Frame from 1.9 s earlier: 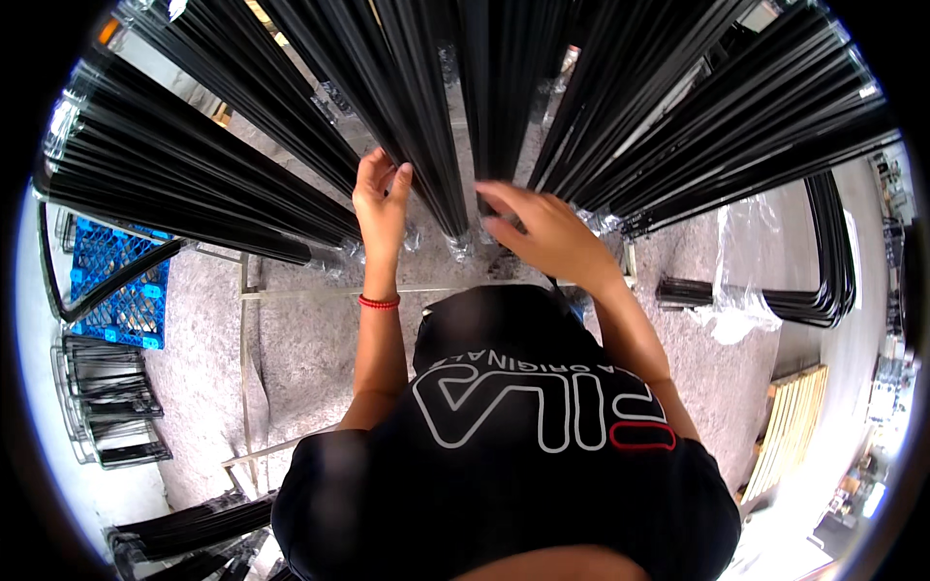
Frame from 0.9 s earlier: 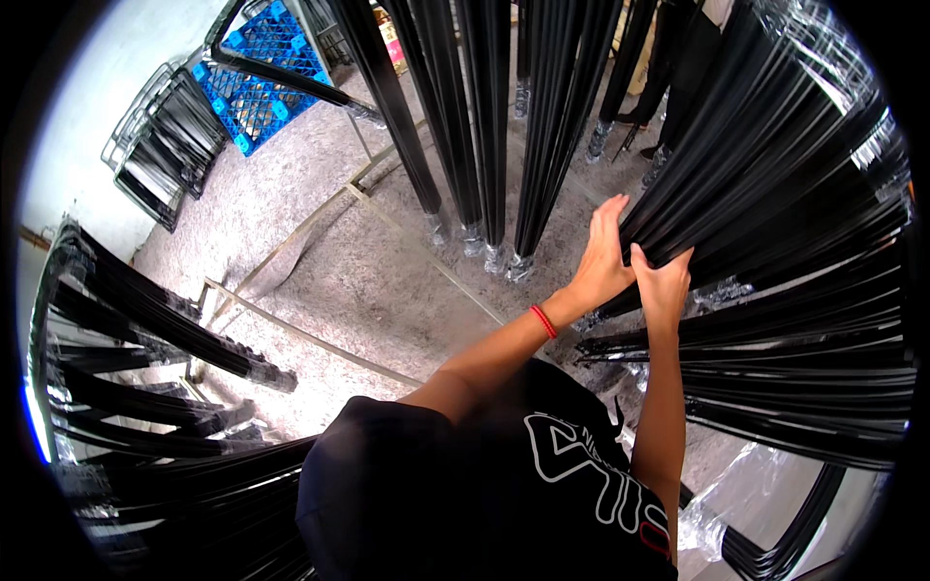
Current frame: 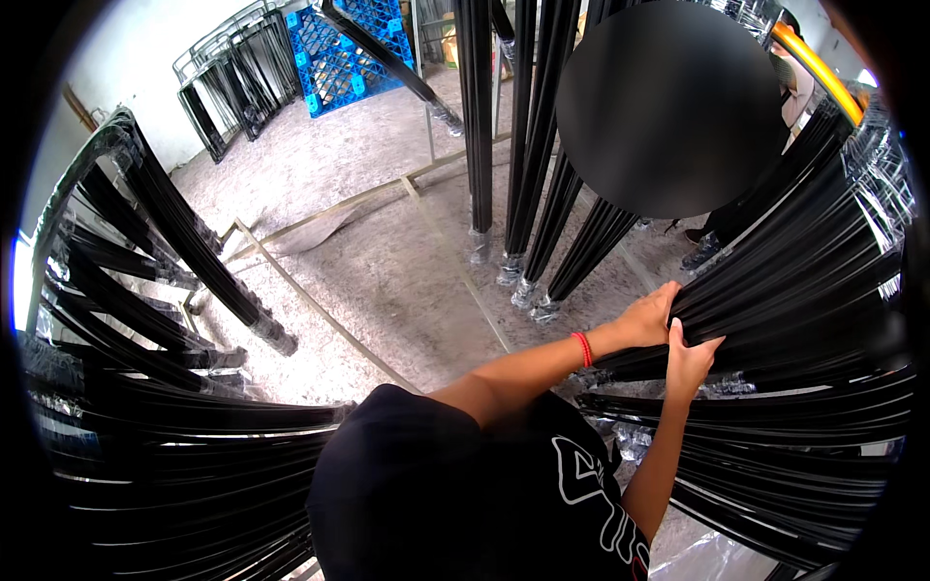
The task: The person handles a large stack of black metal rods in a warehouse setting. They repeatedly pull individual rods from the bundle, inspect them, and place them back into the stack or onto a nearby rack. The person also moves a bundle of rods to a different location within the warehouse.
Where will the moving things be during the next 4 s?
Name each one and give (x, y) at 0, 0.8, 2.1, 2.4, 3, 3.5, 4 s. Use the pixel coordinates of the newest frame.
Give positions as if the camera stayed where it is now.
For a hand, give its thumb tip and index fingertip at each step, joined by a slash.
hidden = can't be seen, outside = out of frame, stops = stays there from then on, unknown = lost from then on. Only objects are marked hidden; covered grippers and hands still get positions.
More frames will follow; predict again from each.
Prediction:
plastic-wrapped bundle of black U-shaped rods: (770, 261) (685, 170) (712, 182) stops
plastic-wrapped bundle of black U-shaped rods: hidden (806, 351) (806, 351) (796, 368) (772, 373) (759, 379) (756, 382)
left hand: (680, 330)/(679, 295) (655, 300)/(661, 280) (705, 394)/(728, 374) (728, 399)/(739, 382) (738, 393)/(742, 382) (733, 397)/(742, 385) (725, 410)/(732, 393)
right hand: (678, 320)/(721, 318) (660, 308)/(697, 316) (790, 426)/(831, 462) (740, 399)/(778, 398) (734, 397)/(761, 388) (734, 396)/(764, 386) (738, 394)/(772, 387)

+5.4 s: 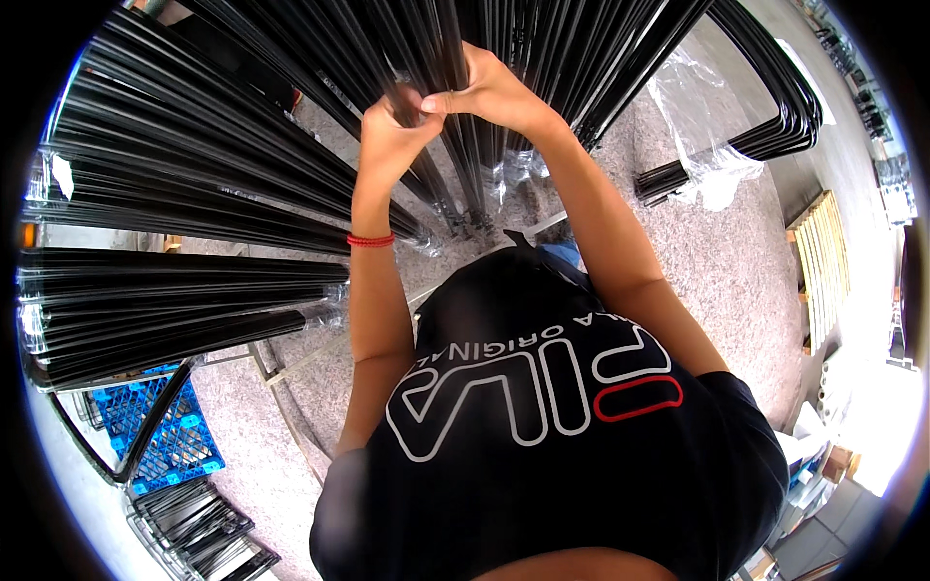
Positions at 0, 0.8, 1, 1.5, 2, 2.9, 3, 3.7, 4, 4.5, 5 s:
plastic-wrapped bundle of black U-shaped rods: (414, 51) (413, 37) (360, 30) (361, 16) outside hidden hidden hidden hidden hidden hidden
left hand: (440, 111)/(421, 114) (437, 111)/(422, 114) (422, 120)/(414, 110) (413, 118)/(389, 96) (425, 128)/(370, 110) (768, 206)/(772, 194) (815, 242)/(820, 238) unknown
right hand: (423, 110)/(423, 58) (423, 111)/(431, 59) (414, 120)/(431, 75) (404, 122)/(405, 66) (408, 118)/(414, 61) (875, 283)/(877, 271) (890, 357)/(891, 351) unknown

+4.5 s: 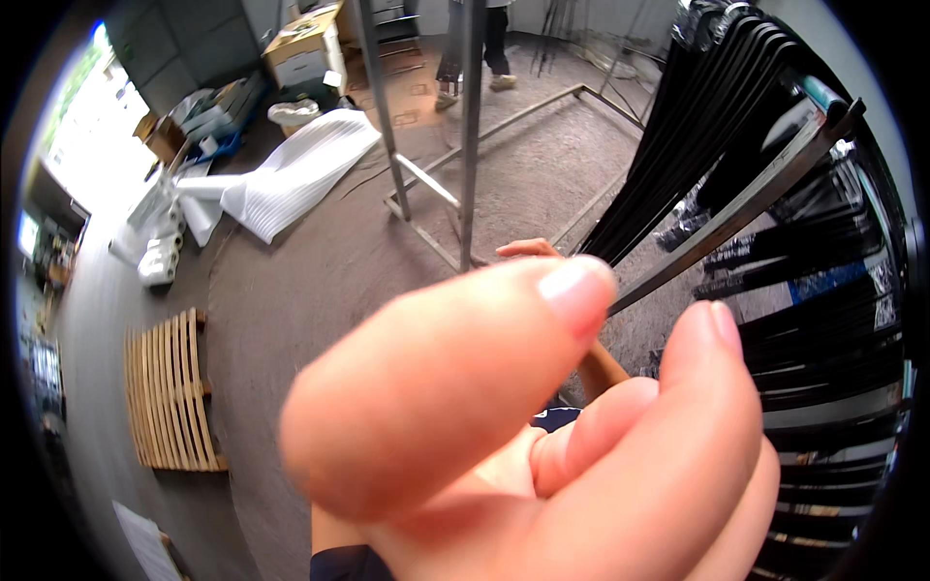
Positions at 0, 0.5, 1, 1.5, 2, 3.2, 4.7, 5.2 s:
small bunch of thin black rods: (676, 145) (676, 145) (666, 202) (667, 226) (650, 152) (797, 404) hidden hidden
left hand: (652, 385)/(667, 330) (635, 201)/(653, 194) (551, 232)/(562, 230) (535, 236)/(546, 234) (545, 254)/(553, 256) (618, 506)/(620, 513) outside outside
right hand: (514, 272)/(502, 253) (618, 250)/(625, 227) (631, 221)/(648, 221) (631, 240)/(636, 241) (583, 254)/(592, 251) (614, 516)/(616, 511) outside outside

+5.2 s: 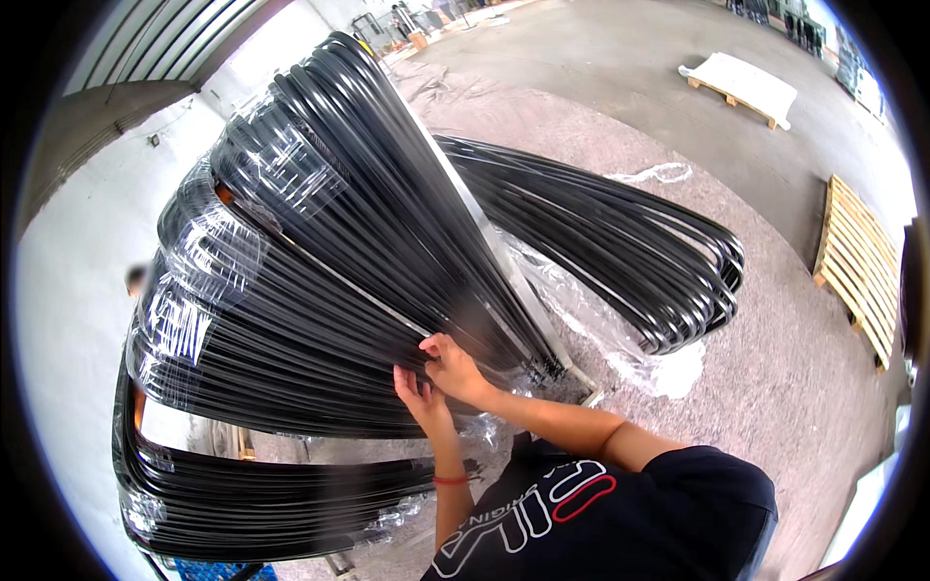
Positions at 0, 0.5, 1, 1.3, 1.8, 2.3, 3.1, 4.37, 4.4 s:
bunch of unwrapped black U-shaped rods: (443, 211) (443, 211) (443, 211) (443, 211) (443, 211) (443, 211) (502, 255) (498, 264) (498, 264)
left hand: (434, 380)/(399, 365) (418, 383)/(404, 360) (442, 388)/(413, 365) (456, 386)/(427, 365) (433, 384)/(421, 362) (439, 392)/(426, 369) (461, 395)/(459, 376) (504, 310)/(487, 296) (504, 309)/(488, 298)
right hand: (430, 363)/(427, 344) (440, 360)/(434, 343) (436, 375)/(428, 356) (443, 375)/(430, 360) (448, 367)/(433, 359) (485, 334)/(479, 321) (505, 314)/(512, 296) (505, 327)/(497, 310) (505, 327)/(497, 310)

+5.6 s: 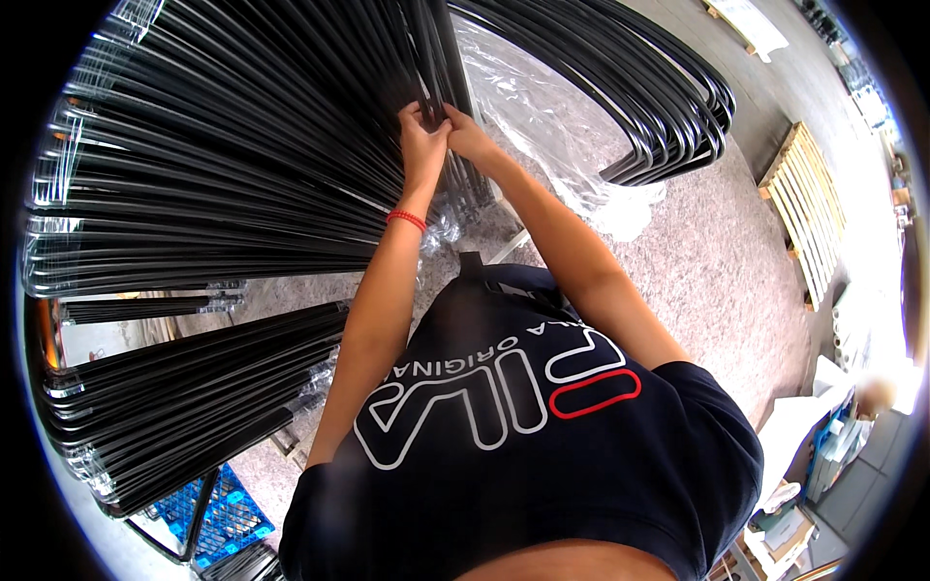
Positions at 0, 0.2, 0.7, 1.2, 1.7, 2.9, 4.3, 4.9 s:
bunch of unwrapped black U-shaped rods: (439, 73) (436, 76) (448, 87) (445, 77) (438, 77) (436, 52) outside outside
left hand: (448, 118)/(422, 105) (444, 126)/(423, 109) (430, 152)/(420, 128) (435, 132)/(416, 107) (450, 132)/(414, 107) (454, 137)/(425, 107) (460, 80)/(437, 72) (449, 91)/(427, 82)
right hand: (435, 132)/(437, 101) (428, 140)/(432, 109) (451, 121)/(456, 121) (451, 125)/(455, 118) (455, 135)/(473, 93) (432, 109)/(457, 70) (423, 83)/(451, 52) (423, 85)/(438, 46)

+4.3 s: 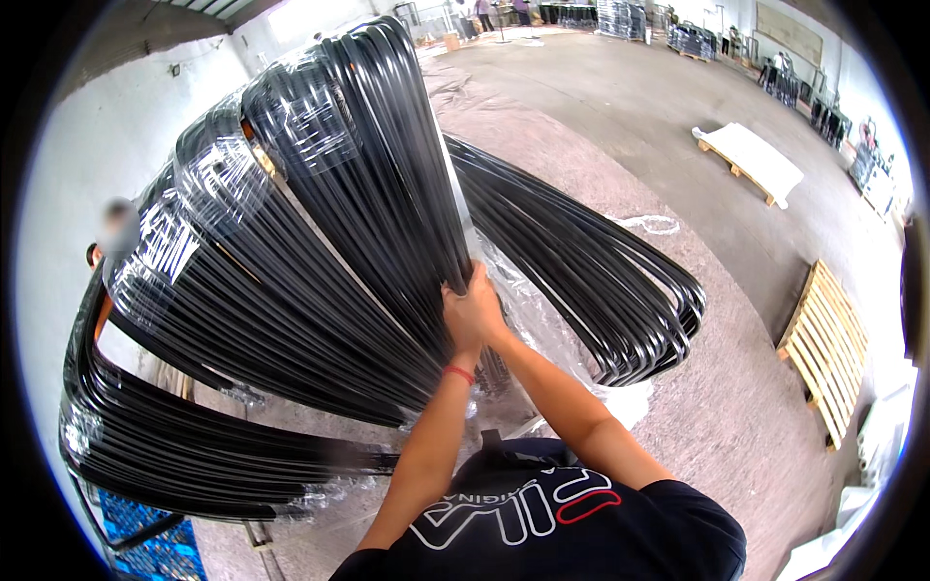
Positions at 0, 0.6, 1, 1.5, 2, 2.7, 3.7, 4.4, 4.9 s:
bunch of unwrapped black U-shaped rods: (439, 218) (435, 208) (445, 220) (448, 236) (454, 254) (454, 255) (462, 259) (475, 255) (471, 259)
left hand: (479, 288)/(462, 277) (470, 295)/(455, 282) (478, 323)/(446, 306) (442, 307)/(423, 282) (441, 306)/(431, 274) (438, 303)/(428, 275) (447, 296)/(432, 280) (456, 291)/(432, 283) (467, 304)/(452, 281)
right hand: (448, 288)/(474, 262) (448, 289)/(465, 256) (457, 285)/(466, 255) (455, 285)/(465, 252) (453, 287)/(465, 254) (456, 286)/(465, 256) (469, 247)/(450, 253) (471, 255)/(454, 271) (471, 255)/(459, 265)

